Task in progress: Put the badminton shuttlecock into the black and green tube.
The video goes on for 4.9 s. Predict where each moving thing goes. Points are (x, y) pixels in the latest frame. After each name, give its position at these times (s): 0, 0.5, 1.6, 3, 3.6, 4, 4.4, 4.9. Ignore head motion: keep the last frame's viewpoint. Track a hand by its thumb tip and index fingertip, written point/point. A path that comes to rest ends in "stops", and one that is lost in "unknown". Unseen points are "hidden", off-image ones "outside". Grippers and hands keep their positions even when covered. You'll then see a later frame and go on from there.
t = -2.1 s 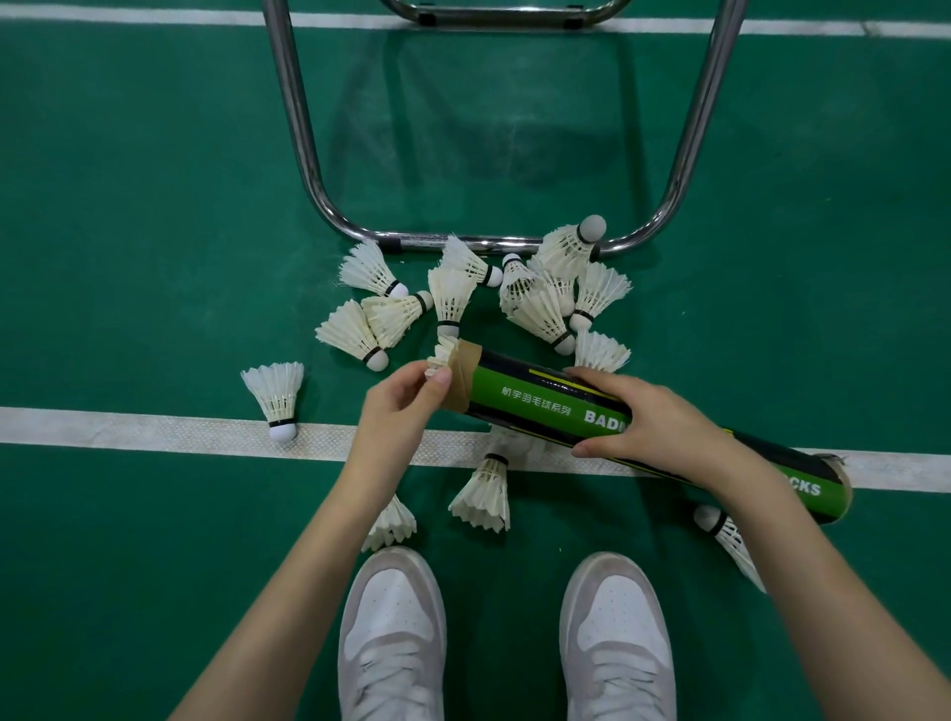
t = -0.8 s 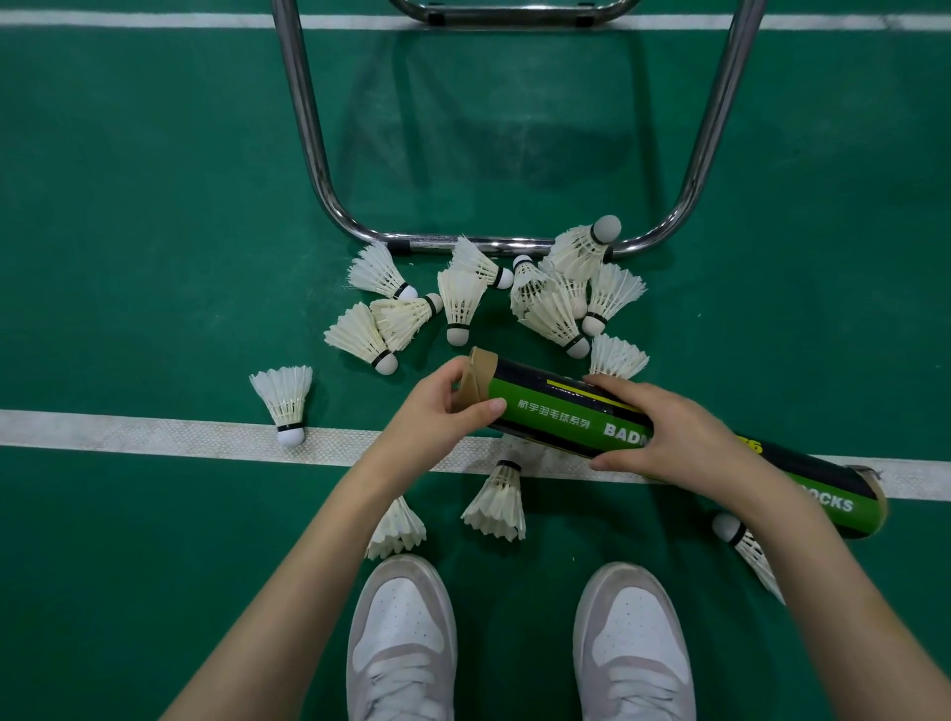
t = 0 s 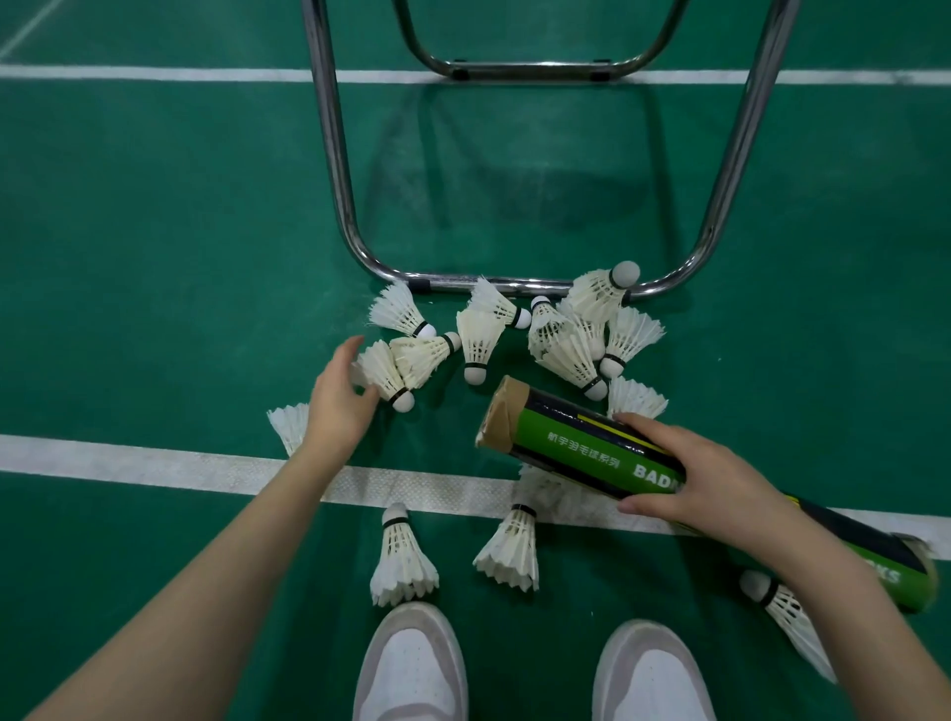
black and green shuttlecock tube: (707, 494) (712, 500) (689, 506) (681, 507) stops
white feather shuttlecock: (385, 375) (409, 396) hidden hidden hidden hidden hidden hidden
white feather shuttlecock: (288, 425) (288, 425) (288, 425) (288, 425) (308, 440) (334, 442) (422, 431) (459, 425)
left hand: (373, 383)/(362, 334) (395, 394)/(368, 354) (518, 476)/(497, 397) (365, 428)/(369, 384) (301, 423)/(312, 376) (329, 416)/(330, 379) (409, 403)/(390, 363) (455, 430)/(439, 381)
right hand: (612, 504)/(607, 410) (615, 510)/(610, 415) (598, 527)/(591, 423) (588, 527)/(582, 422) stops

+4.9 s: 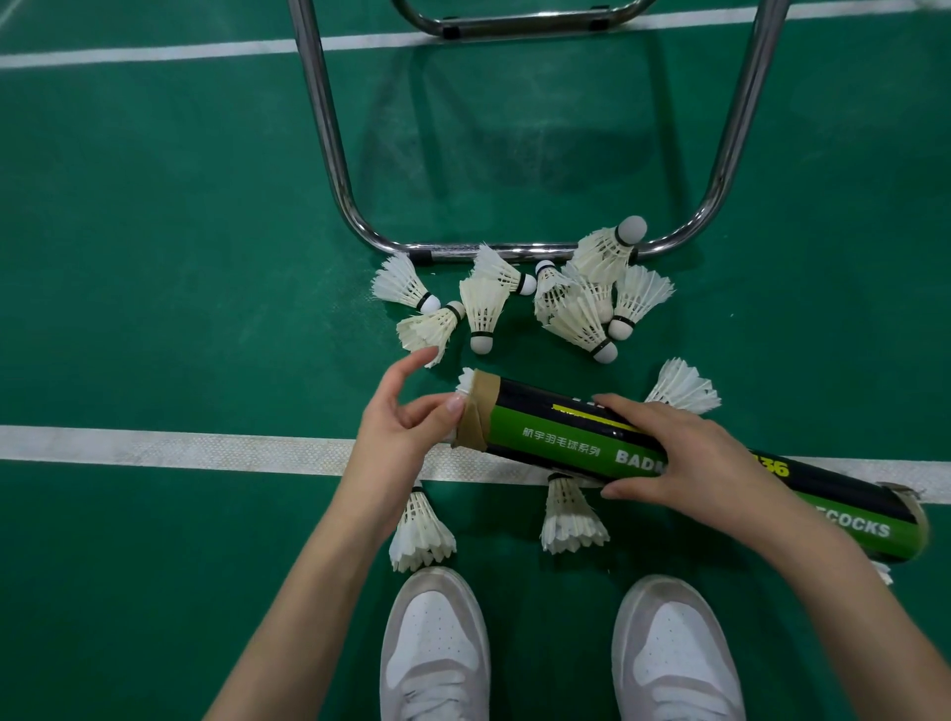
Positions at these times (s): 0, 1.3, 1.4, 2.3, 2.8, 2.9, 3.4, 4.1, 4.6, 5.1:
black and green shuttlecock tube: (691, 467) (684, 466) (687, 467) (727, 466) (732, 477) (733, 479) (725, 473) (712, 467) (702, 468) (703, 481)
white feather shuttlecock: (483, 311) (483, 311) (483, 311) (488, 312) (484, 386) (484, 378) (469, 374) hidden hidden hidden
left hand: (462, 398)/(444, 349) (535, 405)/(510, 316) (515, 371)/(500, 313) (469, 319)/(480, 262) (475, 366)/(474, 317) (477, 369)/(470, 318) (451, 366)/(410, 316) (538, 424)/(497, 336) (561, 441)/(523, 329) (550, 460)/(517, 338)
right hand: (595, 488)/(588, 385) (585, 490)/(580, 386) (590, 489)/(585, 386) (625, 475)/(627, 380) (629, 488)/(628, 390) (628, 489)/(627, 392) (618, 485)/(620, 385) (611, 489)/(609, 385) (605, 497)/(599, 390) (603, 508)/(593, 401)

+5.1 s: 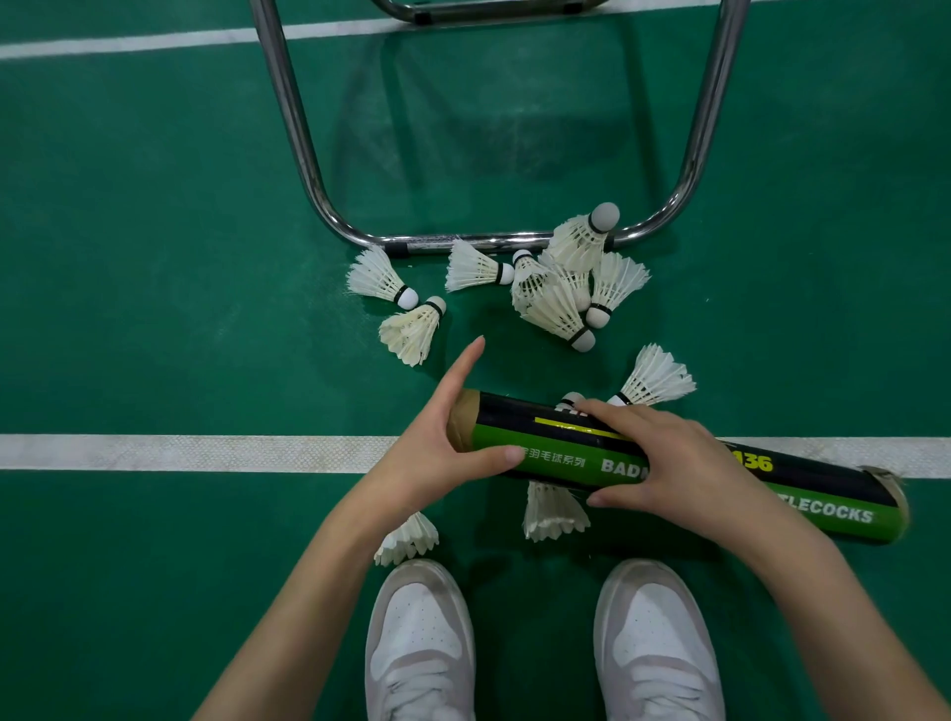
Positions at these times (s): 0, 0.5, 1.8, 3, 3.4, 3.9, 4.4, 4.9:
black and green shuttlecock tube: (678, 465) (677, 467) (684, 477) (680, 481) (676, 474) (668, 468) (674, 463) (696, 459)
white feather shuttlecock: (409, 537) (409, 537) (387, 451) hidden hidden hidden hidden hidden
left hand: (526, 451)/(490, 329) (496, 436)/(454, 342) (403, 473)/(368, 403) (487, 455)/(432, 360) (485, 450)/(439, 345) (505, 453)/(470, 331) (509, 426)/(471, 320) (419, 373)/(411, 323)
right hand: (580, 495)/(570, 390) (581, 495)/(572, 390) (583, 502)/(578, 394) (579, 510)/(568, 404) (580, 505)/(571, 398) (574, 499)/(565, 392) (579, 491)/(572, 385) (601, 481)/(597, 378)

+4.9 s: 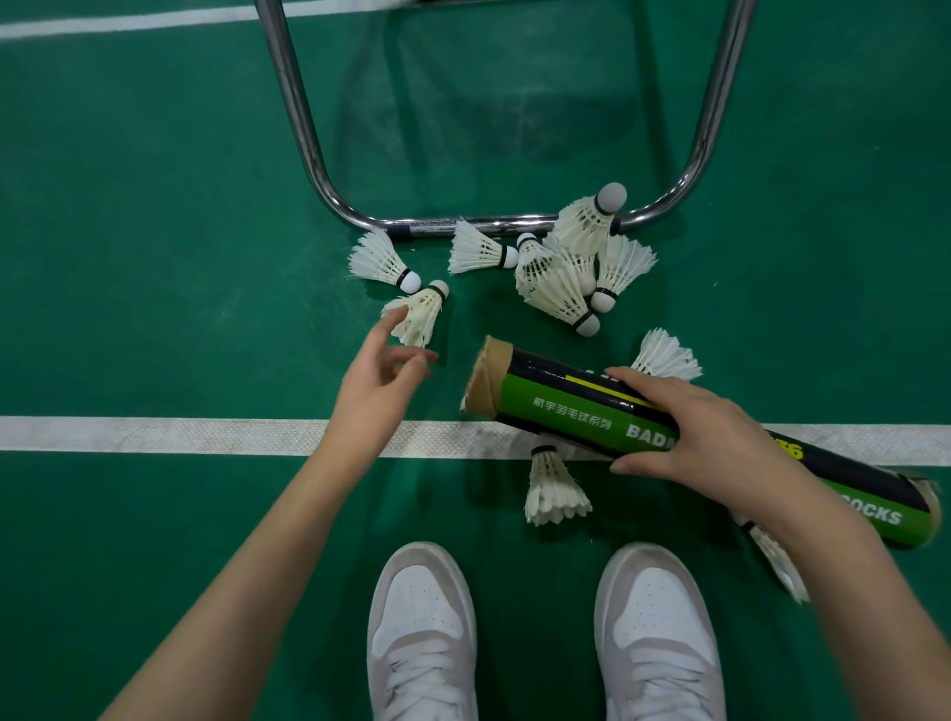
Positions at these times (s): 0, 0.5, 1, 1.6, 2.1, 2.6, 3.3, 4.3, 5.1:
black and green shuttlecock tube: (700, 443) (701, 444) (703, 445) (690, 448) (687, 446) (676, 442) (695, 435) (797, 450) (780, 458)
white feather shuttlecock: (419, 312) (423, 309) (425, 331) (442, 377) (459, 375) hidden hidden hidden hidden
white feather shuttlecock: (563, 299) (563, 299) (563, 299) (563, 299) (563, 299) (563, 299) (563, 299) (568, 293) (497, 336)
left hand: (420, 355)/(412, 305) (428, 334)/(423, 295) (404, 338)/(412, 320) (436, 376)/(430, 337) (469, 396)/(460, 341) (515, 416)/(497, 331) (551, 395)/(534, 295) (550, 314)/(553, 263) (467, 329)/(438, 285)
right hand: (603, 465)/(601, 361) (602, 466)/(599, 362) (602, 465)/(601, 361) (587, 470)/(584, 366) (589, 472)/(586, 366) (583, 472)/(575, 364) (597, 468)/(591, 362) (686, 456)/(691, 356) (671, 466)/(673, 369)

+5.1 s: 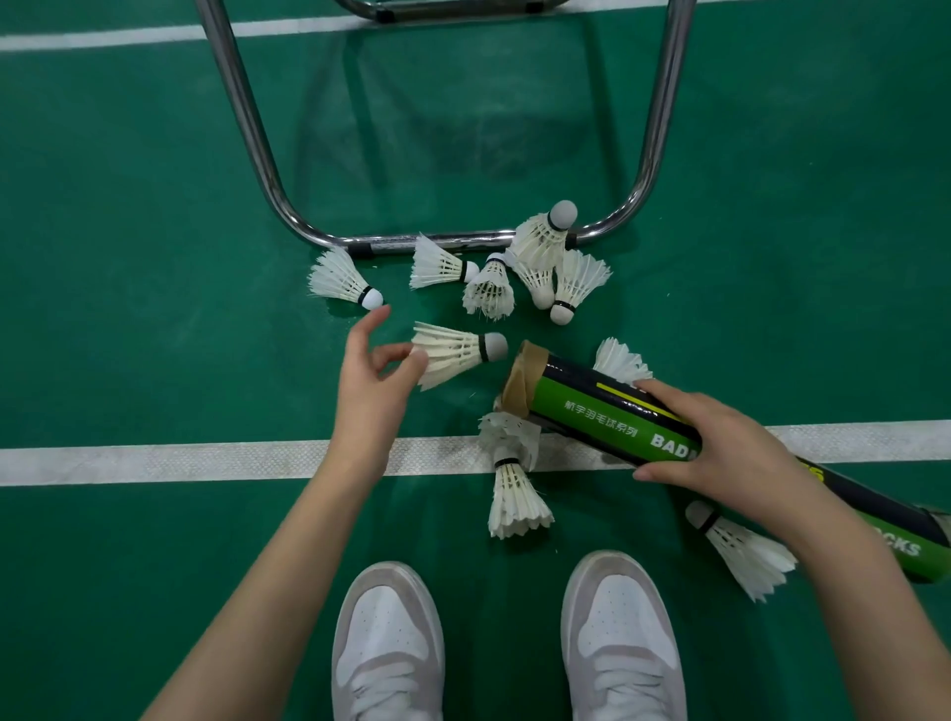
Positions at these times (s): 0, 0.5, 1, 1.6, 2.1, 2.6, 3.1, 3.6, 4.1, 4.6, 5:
black and green shuttlecock tube: (728, 462) (691, 464) (680, 457) (674, 462) (694, 455) (739, 477) (732, 480) (728, 479) (692, 478) (676, 473) (668, 474)
white feather shuttlecock: (455, 352) (472, 388) hidden hidden hidden hidden hidden hidden hidden hidden hidden
white feather shuttlecock: (517, 498) (517, 498) (517, 498) (517, 498) (517, 498) (517, 498) (488, 476) (450, 428) (449, 429) hidden hidden
left hand: (424, 347)/(395, 303) (466, 404)/(447, 343) (506, 434)/(469, 343) (521, 445)/(497, 338) (510, 441)/(466, 354) (514, 530)/(493, 449) (497, 518)/(467, 444) (447, 461)/(443, 413) (459, 451)/(462, 400) (483, 466)/(450, 375) (500, 470)/(477, 367)
right hand: (628, 474)/(628, 379) (596, 487)/(592, 385) (591, 491)/(582, 385) (581, 498)/(572, 388) (593, 486)/(586, 381) (642, 496)/(641, 395) (635, 499)/(635, 398) (633, 502)/(631, 398) (596, 510)/(589, 401) (585, 510)/(578, 401) (582, 513)/(572, 404)

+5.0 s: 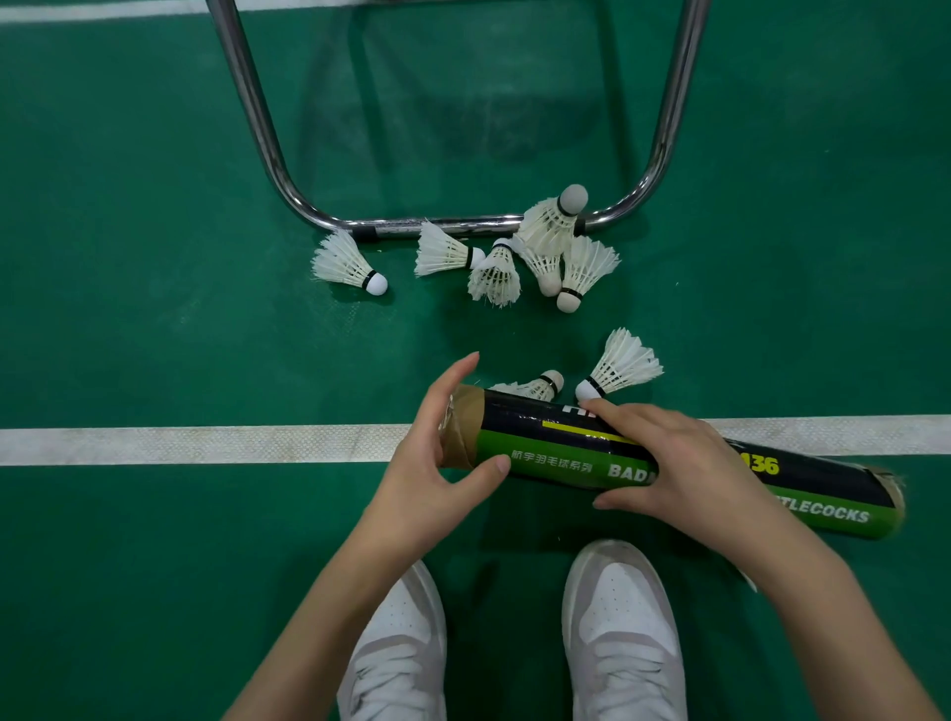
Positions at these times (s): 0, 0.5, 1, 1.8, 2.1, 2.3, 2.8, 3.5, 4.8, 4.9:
black and green shuttlecock tube: (673, 462) (673, 463) (752, 461) (760, 479) (743, 478) (720, 479) (700, 482) (687, 476) (671, 473) (671, 474)
white feather shuttlecock: (530, 388) (530, 388) (530, 388) (512, 404) (466, 417) (459, 438) (466, 425) hidden hidden hidden
left hand: (504, 456)/(483, 351) (510, 448)/(497, 340) (507, 425)/(474, 341) (509, 420)/(491, 346) (452, 413)/(425, 350) (462, 424)/(437, 352) (479, 449)/(451, 359) (520, 466)/(466, 344) (507, 455)/(456, 337) (508, 458)/(456, 339)
right hand: (585, 500)/(578, 392) (583, 502)/(574, 389) (659, 484)/(659, 378) (671, 498)/(671, 397) (651, 502)/(649, 397) (621, 507)/(616, 401) (599, 510)/(593, 404) (591, 509)/(583, 402) (580, 508)/(571, 400) (582, 514)/(570, 404)

